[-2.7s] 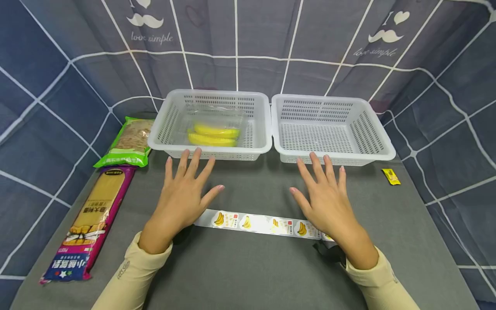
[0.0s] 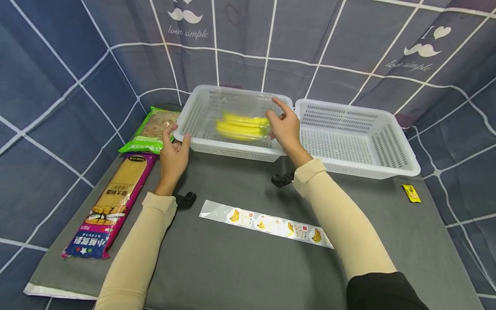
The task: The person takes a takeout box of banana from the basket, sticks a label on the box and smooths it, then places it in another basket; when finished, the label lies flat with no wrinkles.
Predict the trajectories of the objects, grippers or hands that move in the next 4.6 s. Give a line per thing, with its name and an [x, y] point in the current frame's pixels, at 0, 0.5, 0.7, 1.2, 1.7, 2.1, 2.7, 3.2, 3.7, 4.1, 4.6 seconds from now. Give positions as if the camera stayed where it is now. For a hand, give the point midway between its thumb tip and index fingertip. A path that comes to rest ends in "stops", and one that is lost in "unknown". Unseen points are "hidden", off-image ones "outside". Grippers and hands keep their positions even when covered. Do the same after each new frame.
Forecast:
clear plastic box of bananas: [241, 119] [253, 113] [262, 126] [290, 163] [302, 185] [309, 190] stops
left hand: [178, 129] [179, 128] [178, 128] [180, 129] [180, 129] [181, 129] [181, 127] [179, 128] [198, 139] [237, 203] [237, 215]
right hand: [268, 102] [292, 100] [305, 111] [338, 150] [346, 176] [348, 184] stops

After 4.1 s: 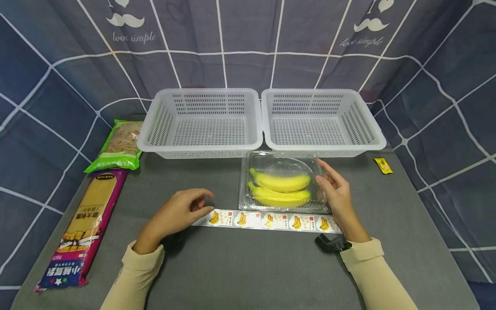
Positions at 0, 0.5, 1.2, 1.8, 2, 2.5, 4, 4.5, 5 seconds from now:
white banana sticker label: [221, 218] [221, 218] [222, 218] [222, 218] [222, 218] [221, 219] [226, 196] [252, 185] [276, 181]
left hand: [210, 206] [213, 218] [212, 219] [211, 219] [210, 218] [208, 216] [211, 199] [238, 187] [264, 181]

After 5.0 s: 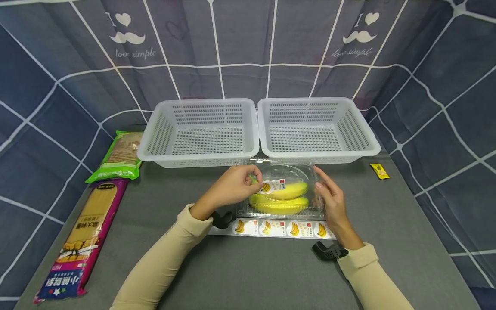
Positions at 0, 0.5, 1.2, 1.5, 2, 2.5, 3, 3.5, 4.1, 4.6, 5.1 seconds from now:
left hand: [261, 186] [266, 180] [266, 176] [266, 176] [262, 177] [247, 180] [247, 182] [248, 181] [248, 181] [246, 182] [253, 186]
right hand: [316, 177] [316, 176] [316, 176] [315, 176] [315, 176] [315, 177] [315, 177] [328, 170] [379, 148] stops

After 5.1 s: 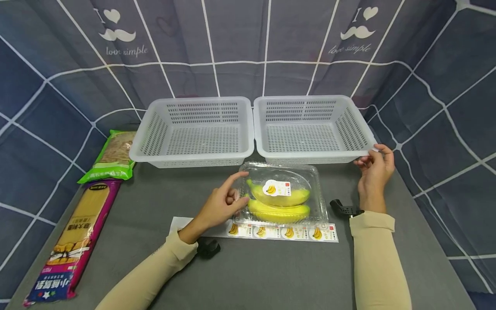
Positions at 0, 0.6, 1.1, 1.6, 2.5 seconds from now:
clear plastic box of bananas: [281, 194] [302, 183] [308, 149] [310, 125] [307, 127]
white banana sticker label: [277, 189] [296, 173] [303, 140] [307, 117] [306, 117]
left hand: [247, 187] [259, 170] [267, 137] [275, 113] [280, 114]

